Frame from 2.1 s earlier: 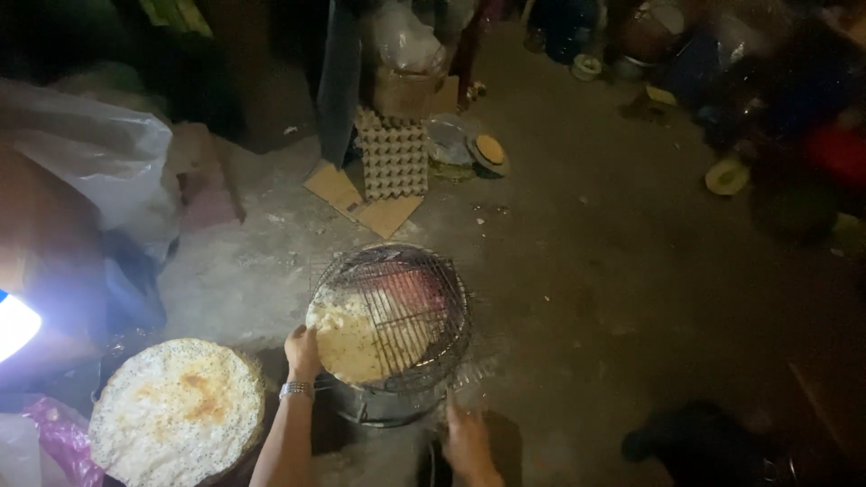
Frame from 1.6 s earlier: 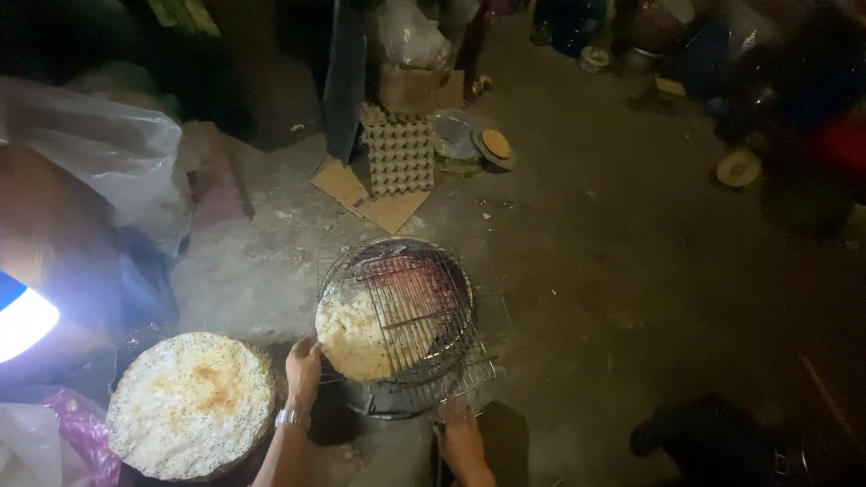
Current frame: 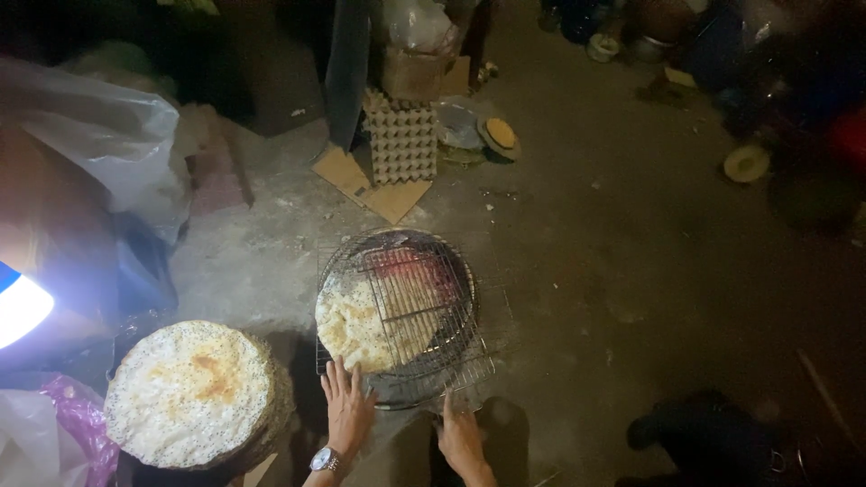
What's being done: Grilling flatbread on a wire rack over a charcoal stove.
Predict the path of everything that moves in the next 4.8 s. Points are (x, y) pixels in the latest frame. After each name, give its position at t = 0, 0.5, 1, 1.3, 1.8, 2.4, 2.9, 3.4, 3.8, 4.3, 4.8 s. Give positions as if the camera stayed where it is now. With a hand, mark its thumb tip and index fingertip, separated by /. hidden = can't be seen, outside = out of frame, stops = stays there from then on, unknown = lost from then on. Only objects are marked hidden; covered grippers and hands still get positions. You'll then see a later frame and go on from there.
round flatbread: (376, 321) (377, 318) (375, 319) (376, 318) (377, 319) (377, 319) (378, 319) (362, 295) (408, 329) (390, 312) (392, 321)
wire rack with handle: (424, 313) (425, 311) (423, 312) (424, 312) (426, 313) (425, 314) (426, 313) (416, 270) (429, 231) (419, 290) (425, 311)
left hand: (376, 392)/(357, 363) (379, 385)/(366, 347) (381, 379)/(370, 341) (381, 376)/(370, 339) (381, 377)/(371, 337) (382, 374)/(371, 336) (382, 375)/(377, 342) (383, 304)/(388, 287) (337, 321)/(338, 317) (348, 355)/(354, 353) (345, 385)/(346, 379)
right hand: (442, 426)/(452, 387) (445, 426)/(451, 389) (448, 425)/(450, 387) (451, 425)/(450, 388) (448, 425)/(452, 387) (450, 425)/(450, 389) (447, 425)/(451, 390) (481, 326)/(491, 292) (487, 233)/(499, 206) (447, 376)/(458, 343) (438, 421)/(452, 386)

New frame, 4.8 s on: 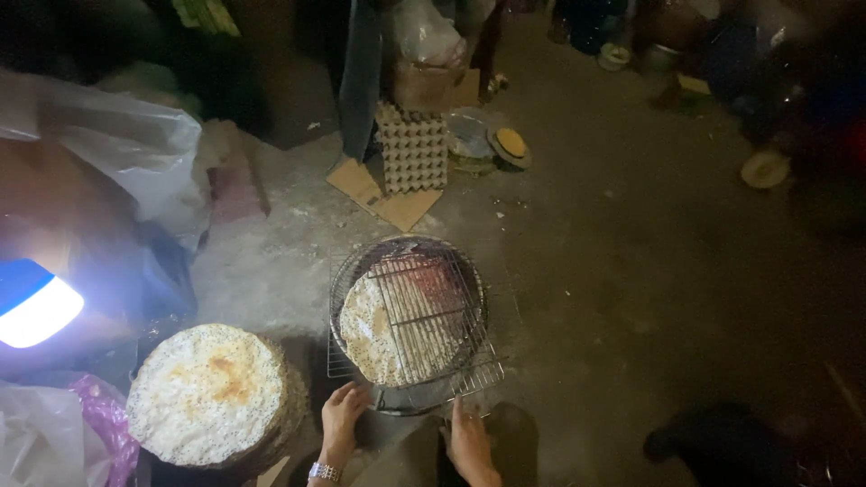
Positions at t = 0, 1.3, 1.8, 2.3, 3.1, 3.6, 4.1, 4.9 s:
round flatbread: (401, 326) (401, 326) (401, 326) (401, 326) (401, 326) (401, 326) (400, 327) (422, 317)
wire rack with handle: (433, 317) (433, 317) (434, 317) (434, 316) (434, 317) (433, 319) (435, 318) (440, 246)
left hand: (354, 390)/(356, 384) (354, 413)/(359, 404) (356, 411)/(358, 403) (360, 408)/(351, 391) (375, 406)/(360, 374) (387, 396)/(378, 362) (378, 385)/(386, 352) (386, 330)/(389, 320)
right hand: (446, 427)/(460, 392) (446, 430)/(461, 391) (446, 429)/(461, 391) (447, 430)/(461, 393) (457, 434)/(460, 395) (459, 436)/(460, 395) (459, 437)/(461, 396) (498, 268)/(512, 235)

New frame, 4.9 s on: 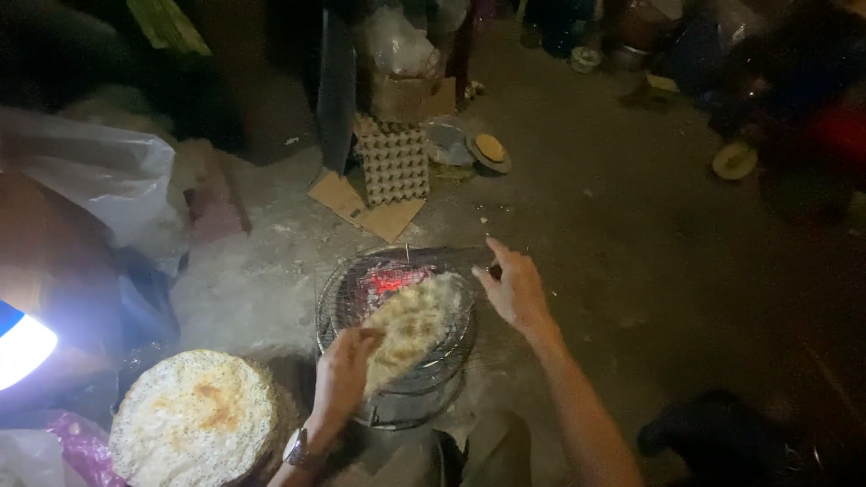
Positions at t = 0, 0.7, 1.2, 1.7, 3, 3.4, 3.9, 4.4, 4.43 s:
round flatbread: (406, 329) (376, 340) stops
wire rack with handle: (419, 257) (421, 316) (422, 323) stops
left hand: (371, 345)/(373, 334) (323, 352)/(326, 358) (318, 406)/(308, 400) (324, 433)/(320, 427) (381, 410)/(360, 374) (382, 405)/(363, 365) stops
right hand: (478, 276)/(489, 242) (454, 425)/(461, 389) (440, 435)/(453, 401) (440, 437)/(454, 402) (451, 442)/(451, 402) stops

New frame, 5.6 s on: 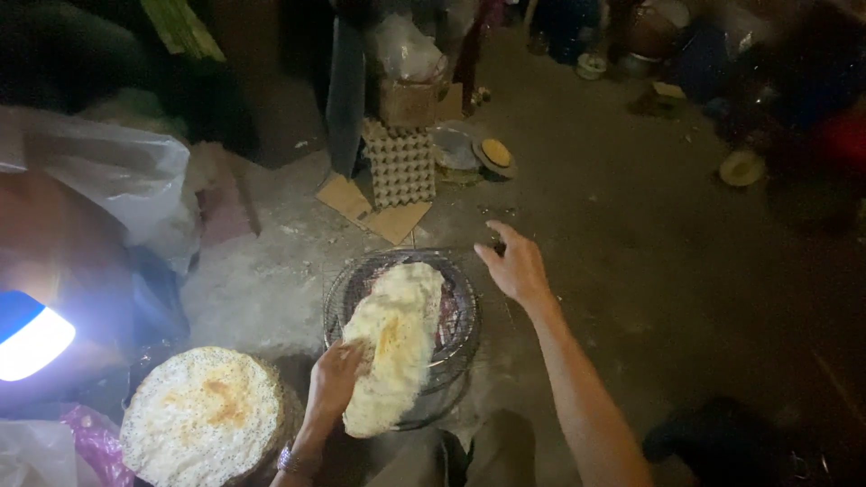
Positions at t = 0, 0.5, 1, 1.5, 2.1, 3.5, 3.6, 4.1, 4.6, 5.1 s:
wire rack with handle: (426, 250) (415, 289) (423, 323) stops
left hand: (360, 355)/(362, 347) (383, 385)/(389, 372) (381, 402)/(397, 402) (375, 410)/(385, 406) (371, 410)/(378, 408) (378, 411)/(365, 380) (379, 412)/(365, 378) (377, 411)/(366, 375) (381, 412)/(368, 374) (386, 410)/(370, 373)
right hand: (481, 253)/(495, 227) (453, 351)/(458, 318) (447, 444)/(446, 400) (446, 437)/(448, 401) (442, 436)/(447, 401) (442, 439)/(447, 403) (443, 440)/(447, 403) (442, 441)/(445, 406) (440, 440)/(446, 405) (434, 439)/(445, 405)

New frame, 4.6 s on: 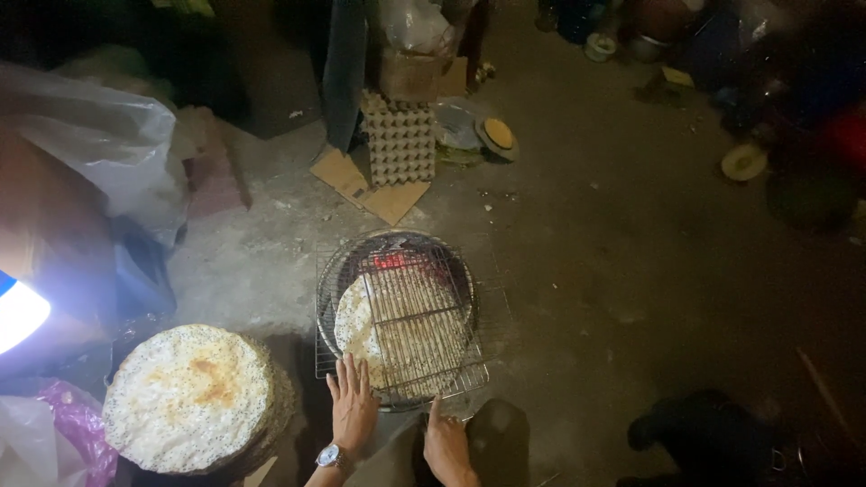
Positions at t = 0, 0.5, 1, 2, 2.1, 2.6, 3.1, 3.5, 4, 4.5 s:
round flatbread: (399, 333) (399, 333) (397, 331) (393, 306) (391, 308) stops
wire rack with handle: (419, 315) (418, 315) (418, 310) (414, 243) (415, 267) (417, 310) stops
left hand: (374, 399)/(363, 361) (379, 398)/(365, 360) (385, 388)/(380, 352) (375, 349)/(382, 346) (376, 352)/(380, 345) (355, 362)/(370, 367) (355, 390)/(366, 387) (357, 391)/(369, 389) (358, 391)/(365, 387) (360, 385)/(360, 378)
right hand: (432, 429)/(440, 394) (427, 428)/(439, 395) (429, 421)/(445, 387) (458, 259)/(466, 233) (453, 309)/(461, 280) (431, 419)/(433, 387) (432, 423)/(436, 388) stops

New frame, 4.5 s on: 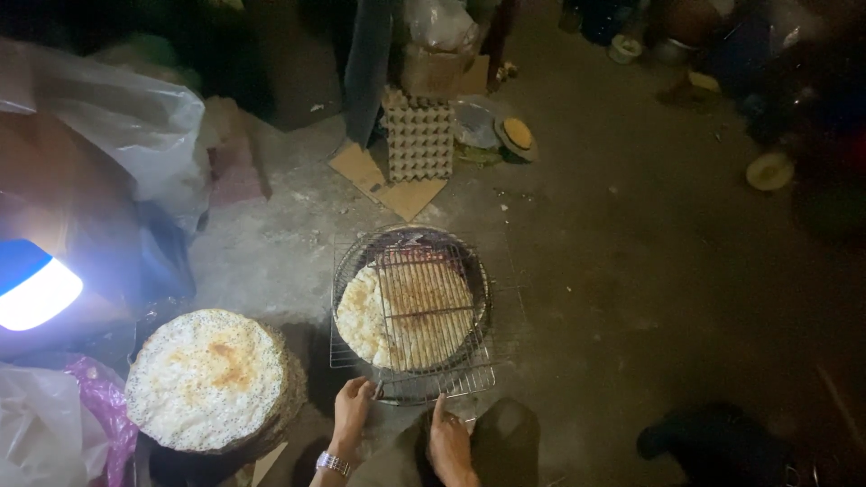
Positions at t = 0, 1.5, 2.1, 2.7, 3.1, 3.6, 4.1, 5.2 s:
round flatbread: (405, 314) (405, 314) (402, 317) (409, 298) (403, 337) (397, 330) (399, 331) (325, 349)
wire rack with handle: (430, 313) (429, 319) (431, 316) (432, 281) (438, 252) (432, 314) stops
left hand: (367, 387)/(368, 379) (372, 356)/(373, 335) (367, 358)/(371, 334) (390, 312)/(393, 296) (335, 332)/(337, 339) (337, 329)/(343, 337) (350, 373)/(349, 381) (262, 393)/(279, 384)
right hand: (440, 431)/(445, 393) (433, 438)/(444, 403) (438, 435)/(445, 397) (470, 319)/(488, 286) (488, 271)/(502, 238) (445, 438)/(450, 391) (449, 435)/(452, 398) (465, 395)/(486, 355)

